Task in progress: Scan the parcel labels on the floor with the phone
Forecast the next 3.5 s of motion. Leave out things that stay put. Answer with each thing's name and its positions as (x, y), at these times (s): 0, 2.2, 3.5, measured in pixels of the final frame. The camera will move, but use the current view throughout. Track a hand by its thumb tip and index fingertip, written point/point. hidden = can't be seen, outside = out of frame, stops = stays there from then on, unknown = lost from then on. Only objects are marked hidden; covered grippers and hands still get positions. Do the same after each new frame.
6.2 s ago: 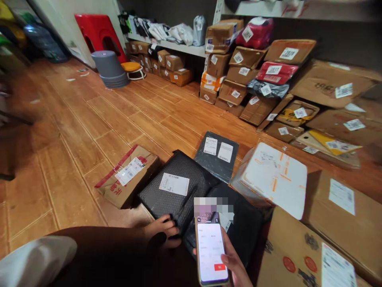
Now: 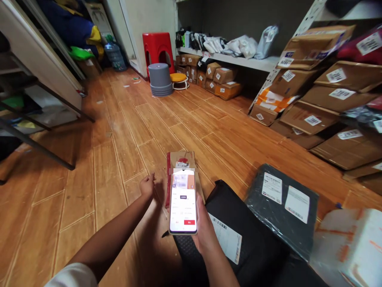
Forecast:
smartphone: (183, 201) (203, 230) (223, 249)
small cardboard box with red tape and white label: (182, 167) (183, 178) (184, 180)
right hand: (199, 194)/(185, 186) (208, 259)/(211, 212) (231, 281)/(226, 227)

